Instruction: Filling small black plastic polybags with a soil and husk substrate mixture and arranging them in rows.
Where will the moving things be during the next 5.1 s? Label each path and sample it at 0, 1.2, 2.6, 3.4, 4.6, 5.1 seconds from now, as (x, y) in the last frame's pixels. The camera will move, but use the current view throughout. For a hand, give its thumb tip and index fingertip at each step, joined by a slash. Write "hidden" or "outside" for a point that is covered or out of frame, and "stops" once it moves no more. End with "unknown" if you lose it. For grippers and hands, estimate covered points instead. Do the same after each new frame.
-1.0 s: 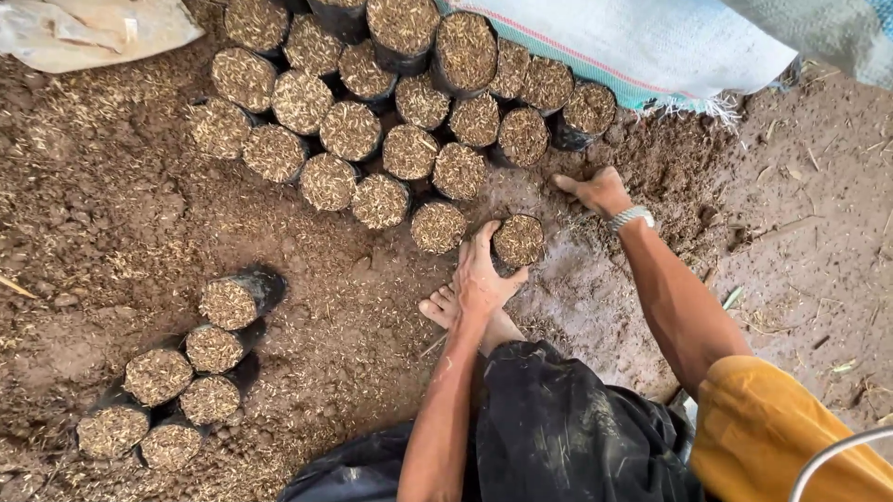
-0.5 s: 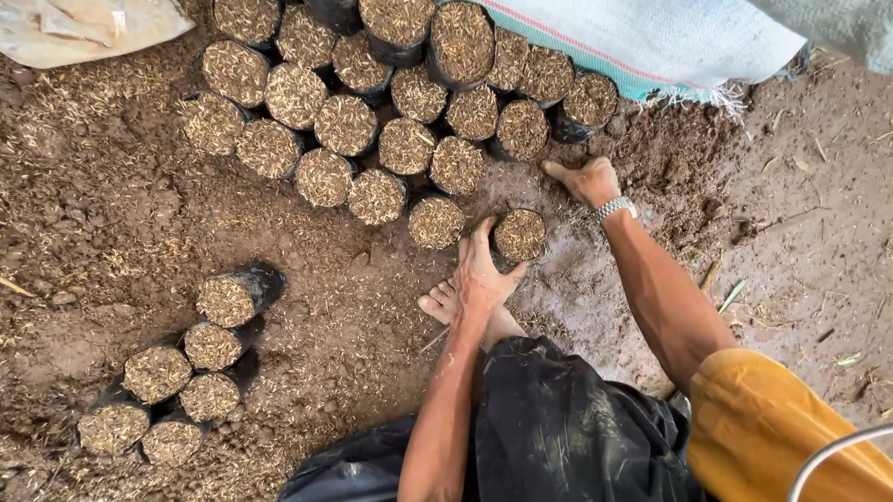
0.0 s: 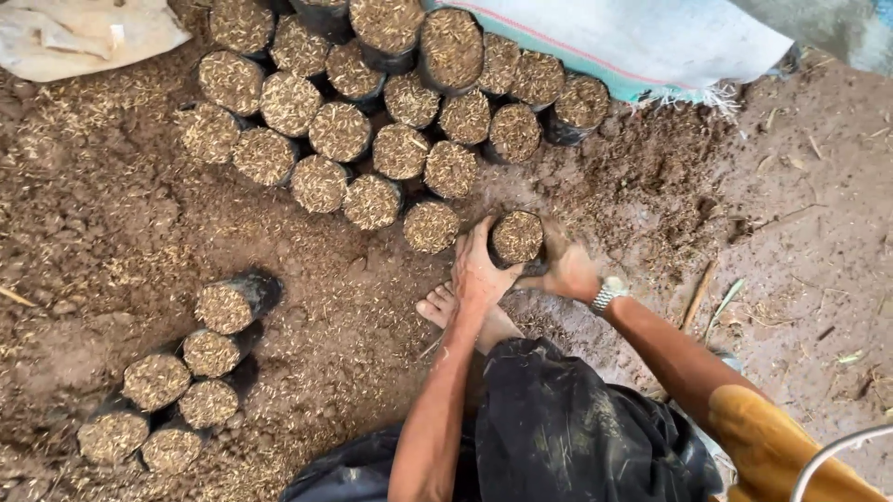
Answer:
soil-filled black polybag: (518, 240) (586, 184) (577, 213) stops
soil-filled black polybag: (232, 305) (232, 305) (246, 327) (586, 133) (502, 101) (502, 101)
soil-filled black polybag: (214, 350) (214, 350) (214, 350) (214, 350) (312, 298) (579, 146)
left hand: (521, 269)/(493, 219) (436, 308)/(415, 296) (283, 278)/(255, 331) (319, 328)/(275, 357) (355, 264)/(279, 289) (296, 292)/(267, 269)
right hand: (514, 281)/(538, 209) (629, 148)/(640, 143) (366, 343)/(368, 317) (521, 147)/(614, 120) (394, 312)/(397, 244) (541, 176)/(609, 134)

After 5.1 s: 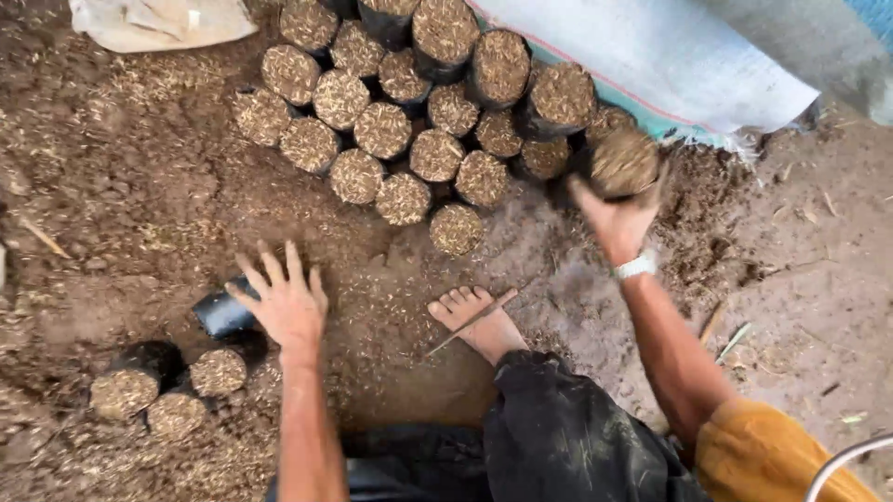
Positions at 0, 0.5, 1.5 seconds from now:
soil-filled black polybag: (622, 165) (631, 139) (677, 311)
soil-filled black polybag: (226, 311) (258, 288) (379, 333)
left hand: (317, 272)/(295, 245) (286, 284)/(230, 269) (385, 326)/(372, 306)
right hand: (578, 189)/(649, 159) (559, 170)/(636, 157) (399, 334)/(404, 312)

